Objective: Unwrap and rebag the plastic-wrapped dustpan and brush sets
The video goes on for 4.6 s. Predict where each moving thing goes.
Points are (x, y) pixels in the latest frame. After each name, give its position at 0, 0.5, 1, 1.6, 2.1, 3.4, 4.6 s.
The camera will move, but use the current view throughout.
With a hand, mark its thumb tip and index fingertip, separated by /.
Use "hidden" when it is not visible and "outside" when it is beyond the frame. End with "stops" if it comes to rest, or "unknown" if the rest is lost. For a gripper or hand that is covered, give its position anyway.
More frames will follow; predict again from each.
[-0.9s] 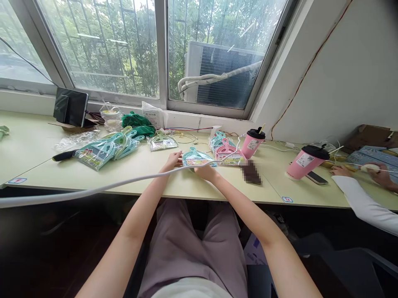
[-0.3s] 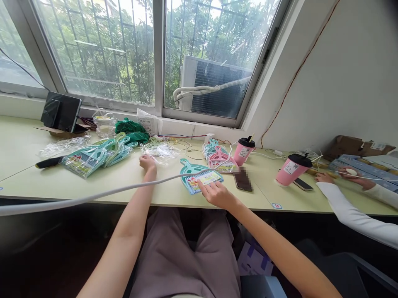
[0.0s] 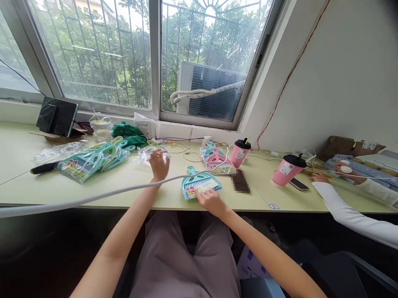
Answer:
teal dustpan: (200, 183) (187, 180) (186, 172) (186, 168) (180, 171) (181, 176) (184, 174)
teal hand brush: (197, 179) (187, 178) (186, 169) (182, 163) (207, 171) (212, 185) (185, 171)
colorful label card: (202, 187) (204, 188) (222, 186) stops
left hand: (166, 157)/(165, 154) (179, 170)/(179, 174) (178, 160)/(178, 163) (175, 158)/(176, 160) (169, 162)/(171, 165) (172, 166)/(173, 169) (182, 163)/(177, 170)
right hand: (203, 195)/(195, 190) (217, 189)/(211, 185) (201, 174)/(196, 170) (184, 160)/(186, 163) (205, 160)/(203, 170) (208, 174)/(210, 176) (188, 166)/(188, 166)

